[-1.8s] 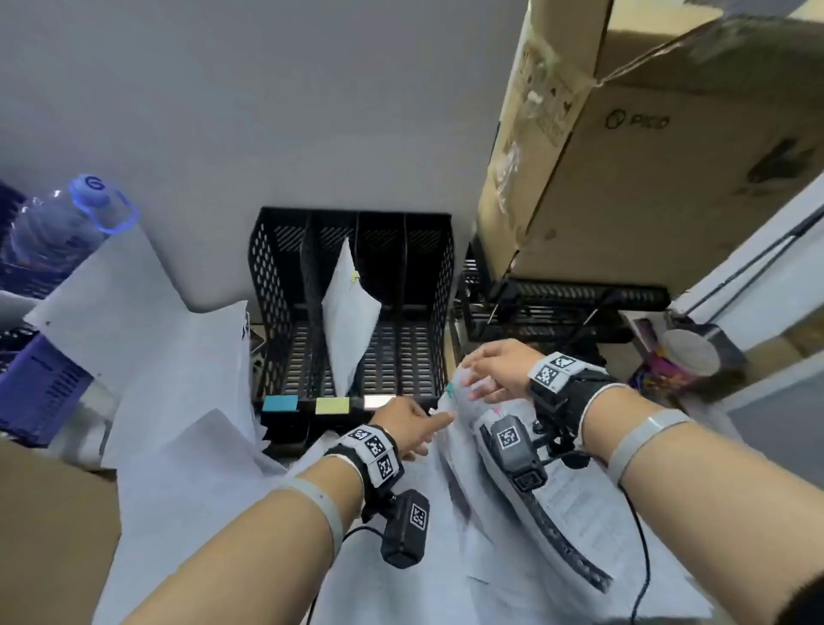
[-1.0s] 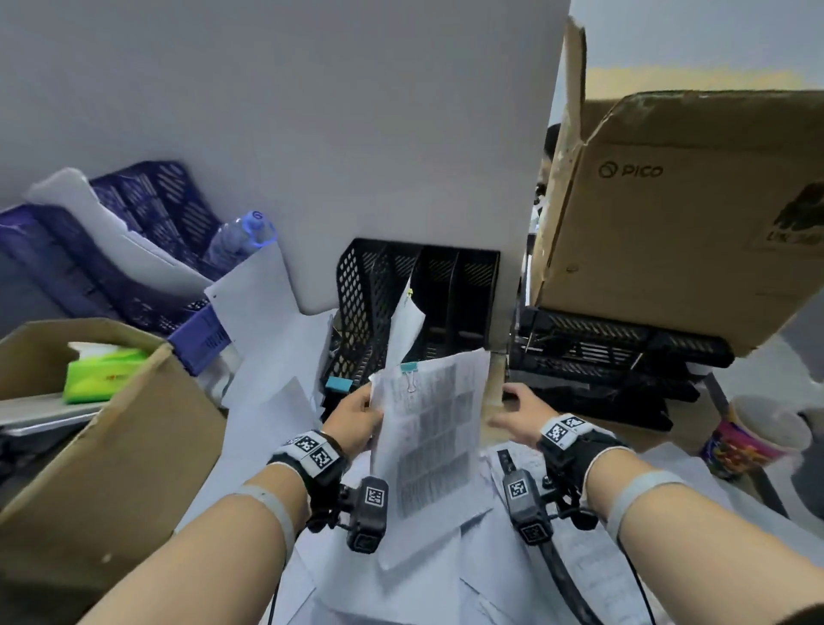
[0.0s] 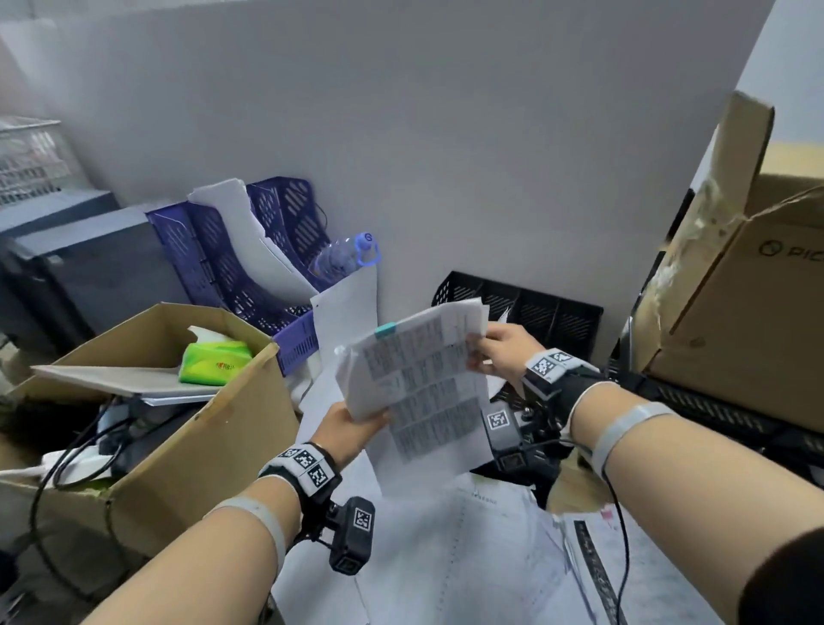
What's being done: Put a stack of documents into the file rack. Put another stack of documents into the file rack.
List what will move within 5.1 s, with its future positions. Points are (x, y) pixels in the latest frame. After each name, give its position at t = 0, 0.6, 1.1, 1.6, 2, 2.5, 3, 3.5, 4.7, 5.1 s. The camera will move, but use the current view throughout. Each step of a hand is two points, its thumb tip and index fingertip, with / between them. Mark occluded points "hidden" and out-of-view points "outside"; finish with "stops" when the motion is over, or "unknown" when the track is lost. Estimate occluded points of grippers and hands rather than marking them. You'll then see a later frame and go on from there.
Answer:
printed document stack with teal clip: (418, 397) (447, 317) (448, 337) (443, 373) stops
table form stack with yellow clip: (457, 554) (457, 554) (457, 554) (457, 554) (474, 571) (476, 552) (518, 484) (564, 400) (478, 346) (488, 371)
white document stack with yellow clip: (501, 320) (501, 320) (501, 320) (501, 320) (501, 320) (501, 320) (501, 320) (502, 348) (463, 343) (479, 365)
left hand: (397, 413)/(392, 417) (411, 350)/(418, 324) (429, 354)/(435, 364) (502, 448)/(501, 462) (434, 517)/(405, 487) (428, 503)/(427, 502) (474, 448)/(475, 446) (509, 402)/(520, 397) (455, 385)/(463, 367) (527, 421)/(512, 435)
right hand: (465, 343)/(463, 351) (455, 296)/(450, 290) (435, 312)/(434, 317) (552, 411)/(543, 413) (526, 546)/(537, 544) (537, 531)/(524, 520) (490, 472)/(516, 467) (572, 411)/(565, 395) (465, 383)/(462, 392) (532, 452)/(520, 451)

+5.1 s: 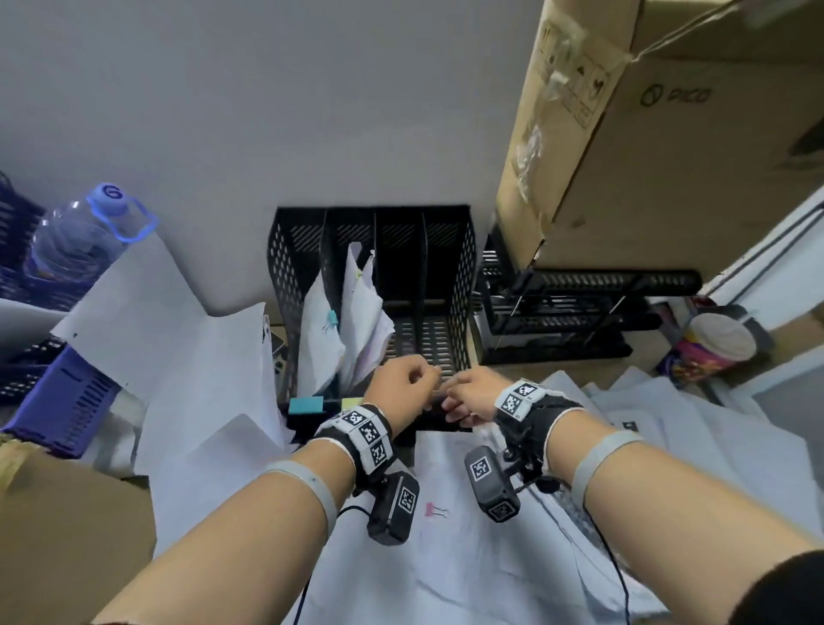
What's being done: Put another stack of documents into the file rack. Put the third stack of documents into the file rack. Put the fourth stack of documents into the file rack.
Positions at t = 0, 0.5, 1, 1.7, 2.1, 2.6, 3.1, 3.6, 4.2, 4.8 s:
black-striped document stack with pink clip: (586, 548) (598, 465) (590, 491) (477, 515) (465, 383) (436, 289) (409, 263) (411, 322) stops
illustrated document stack with yellow clip: (626, 522) (626, 522) (626, 522) (626, 522) (626, 522) (626, 522) (626, 522) (626, 522) (650, 507) (616, 505)
left hand: (436, 367)/(426, 390) (528, 451)/(487, 434) (491, 443)/(492, 433) (377, 468)/(387, 446) (446, 378)/(434, 384) (461, 393)/(415, 324) (405, 351)/(394, 333) (465, 373)/(463, 401) (585, 489)/(569, 474) (537, 496)/(548, 486)
right hand: (449, 393)/(437, 398) (614, 472)/(605, 468) (607, 431)/(604, 398) (491, 439)/(495, 413) (431, 413)/(429, 388) (446, 309)/(446, 306) (426, 289)/(417, 297) (480, 348)/(469, 358) (673, 499)/(676, 474) (638, 465)/(642, 442)

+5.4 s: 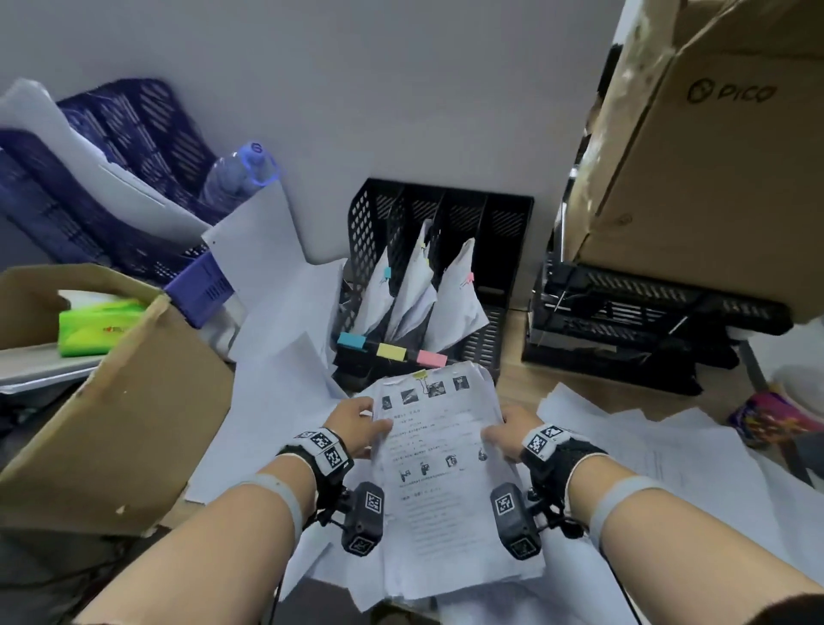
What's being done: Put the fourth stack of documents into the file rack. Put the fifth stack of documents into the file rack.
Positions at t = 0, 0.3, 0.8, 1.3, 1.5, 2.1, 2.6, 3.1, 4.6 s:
table form stack with yellow clip: (418, 294) (418, 294) (418, 294) (418, 294) (398, 251) (389, 254) (400, 267) (412, 289) hidden
illustrated document stack with yellow clip: (444, 479) (404, 463) (424, 347) (454, 262) (421, 278) (396, 261) (412, 267) (416, 283) (416, 283)
text document stack with pink clip: hidden hidden hidden (550, 468) (550, 468) hidden hidden (593, 506) (475, 472)
white document stack with yellow clip: (409, 286) (409, 286) (409, 286) (409, 286) (391, 263) (385, 260) (395, 266) (408, 287) hidden
left hand: (391, 423)/(391, 416) (361, 408)/(365, 402) (422, 343)/(408, 345) (411, 338)/(422, 321) (391, 327)/(396, 290) (374, 314)/(390, 290) (398, 318)/(400, 301) (523, 447)/(522, 445) (420, 427)/(418, 425)
right hand: (489, 436)/(486, 439) (447, 420)/(472, 402) (406, 380)/(423, 353) (462, 276)/(462, 270) (437, 290)/(426, 279) (402, 293)/(398, 303) (401, 309)/(400, 325) (589, 475)/(584, 474) (517, 409)/(514, 421)

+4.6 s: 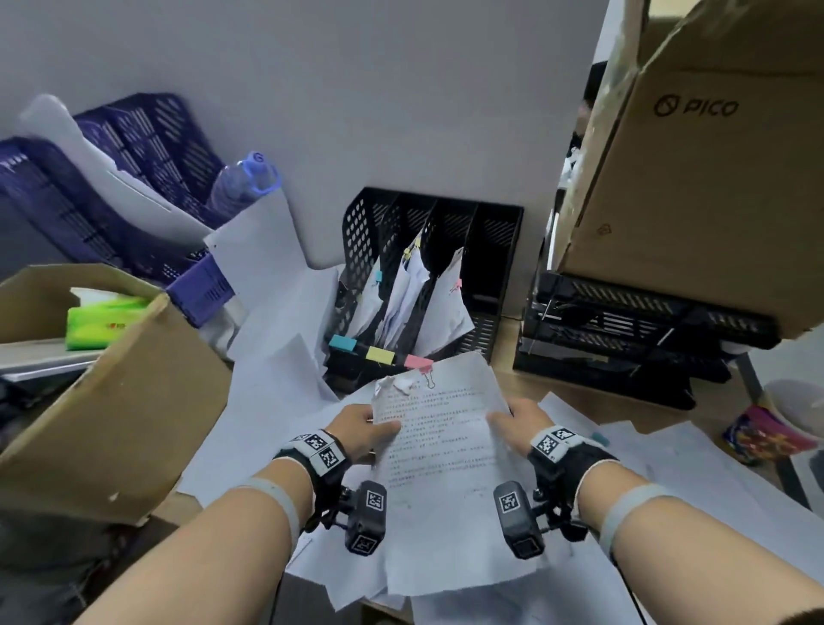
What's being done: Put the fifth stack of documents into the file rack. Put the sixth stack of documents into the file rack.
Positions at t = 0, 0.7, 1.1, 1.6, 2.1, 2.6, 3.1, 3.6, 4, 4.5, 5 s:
black-striped document stack with pink clip: (444, 309) (444, 309) (441, 285) (426, 261) (430, 284) (442, 303) stops
text document stack with pink clip: (448, 474) (479, 367) (494, 309) (446, 254) (439, 285) (454, 310) stops
densely printed stack with teal clip: (530, 428) (530, 428) (530, 428) (530, 428) (530, 428) (530, 428) (627, 489) (679, 504) (665, 512) (561, 509) (567, 548)
left hand: (400, 428)/(399, 427) (484, 344)/(475, 357) (432, 349)/(434, 321) (405, 317)/(415, 304) (421, 335)/(424, 330) (505, 464)/(503, 443) (516, 487)/(504, 478) (566, 459)/(572, 467) (563, 427)/(562, 426) (449, 362)/(439, 388) (475, 438)/(463, 424)
right hand: (495, 414)/(491, 426) (484, 380)/(476, 385) (498, 340)/(495, 351) (433, 276)/(430, 287) (433, 319)/(421, 326) (595, 510)/(612, 503) (629, 535)/(634, 529) (578, 513)/(583, 469) (602, 445)/(619, 431) (561, 413)/(562, 397) (550, 433)/(548, 427)

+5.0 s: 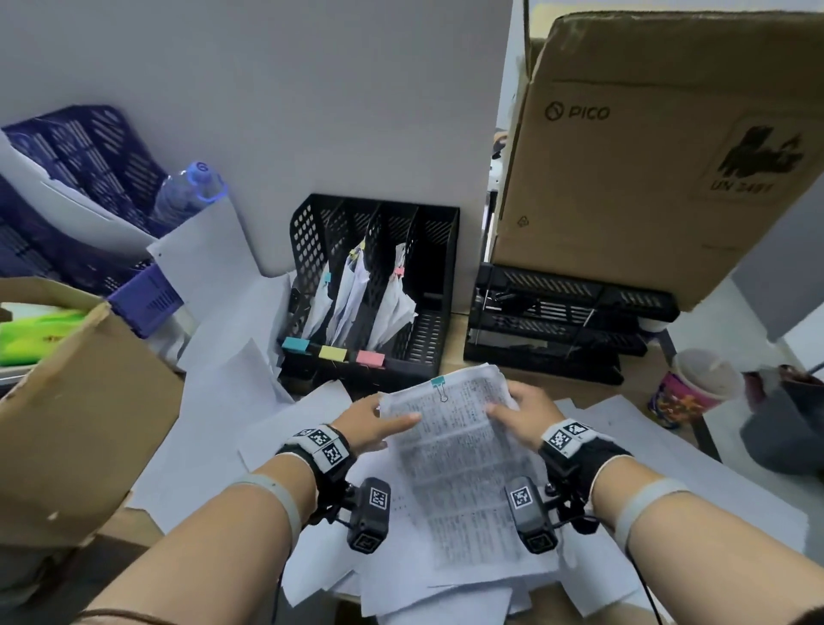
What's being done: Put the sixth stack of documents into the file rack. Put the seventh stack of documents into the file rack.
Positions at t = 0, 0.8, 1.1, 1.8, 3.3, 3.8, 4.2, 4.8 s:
printed document stack with teal clip: (318, 303) (318, 303) (318, 303) (317, 285) (294, 247) (296, 248) (312, 289) (312, 289)
densely printed stack with teal clip: (466, 474) (325, 457) (291, 398) (325, 210) (312, 256) (310, 263) (318, 287) (318, 287)
title-page document stack with teal clip: hidden hidden hidden (286, 392) (286, 392) (286, 392) (286, 392) (378, 481)
left hand: (419, 418)/(411, 408) (264, 406)/(265, 410) (268, 357)/(275, 354) (308, 336)/(321, 320) (267, 295)/(282, 266) (276, 301)/(282, 270) (325, 366)/(321, 373) (351, 446)/(350, 446)
right hand: (488, 408)/(487, 404) (354, 375)/(365, 356) (246, 409)/(285, 376) (314, 227)/(317, 199) (311, 280)/(307, 289) (299, 311)/(304, 318) (363, 386)/(355, 391) (444, 465)/(442, 460)

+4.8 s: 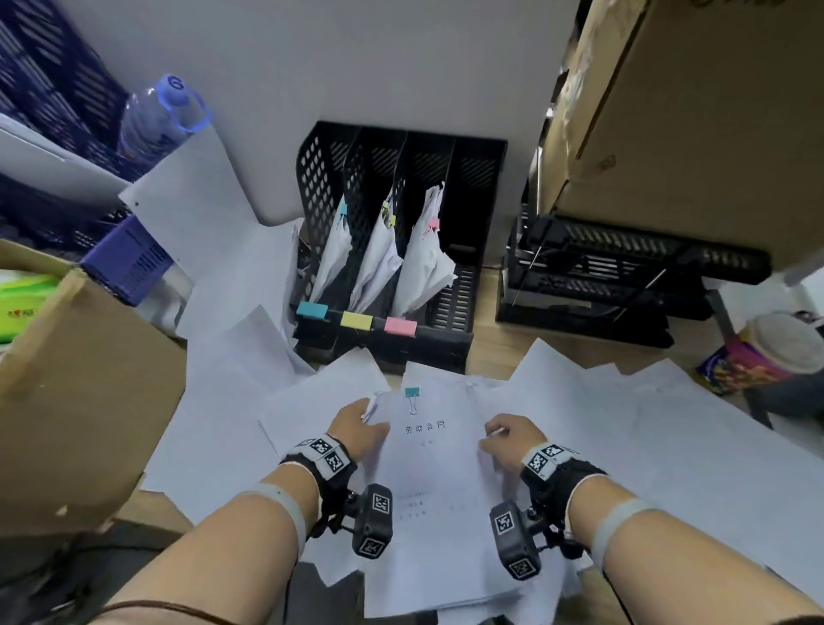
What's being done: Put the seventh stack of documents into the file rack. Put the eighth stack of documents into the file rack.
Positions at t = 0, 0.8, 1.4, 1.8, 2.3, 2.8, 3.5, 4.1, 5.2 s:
printed document stack with teal clip: (330, 254) (330, 254) (330, 254) (311, 235) (285, 209) (289, 219) (312, 257) stops
densely printed stack with teal clip: (339, 254) (339, 254) (339, 254) (327, 235) (297, 206) (295, 211) (319, 250) stops
title-page document stack with teal clip: (438, 487) (349, 454) (341, 300) (333, 161) (318, 184) (316, 213) (335, 247) stops
crumpled document stack with red clip: hidden hidden (438, 457) (438, 457) (438, 457) (438, 457) (438, 457) (481, 496) (460, 390)
left hand: (385, 425)/(383, 424) (295, 379)/(306, 376) (330, 255)/(352, 275) (326, 307)/(340, 274) (284, 266)/(295, 229) (289, 280)/(294, 244) (396, 471)/(381, 451) (414, 453)/(423, 453) (466, 370)/(466, 354)
right hand: (488, 443)/(484, 437) (414, 373)/(431, 374) (375, 324)/(357, 286) (370, 222)/(360, 198) (326, 214)/(323, 192) (317, 252)/(312, 267) (488, 471)/(493, 447) (511, 456)/(519, 404) (464, 383)/(470, 363)

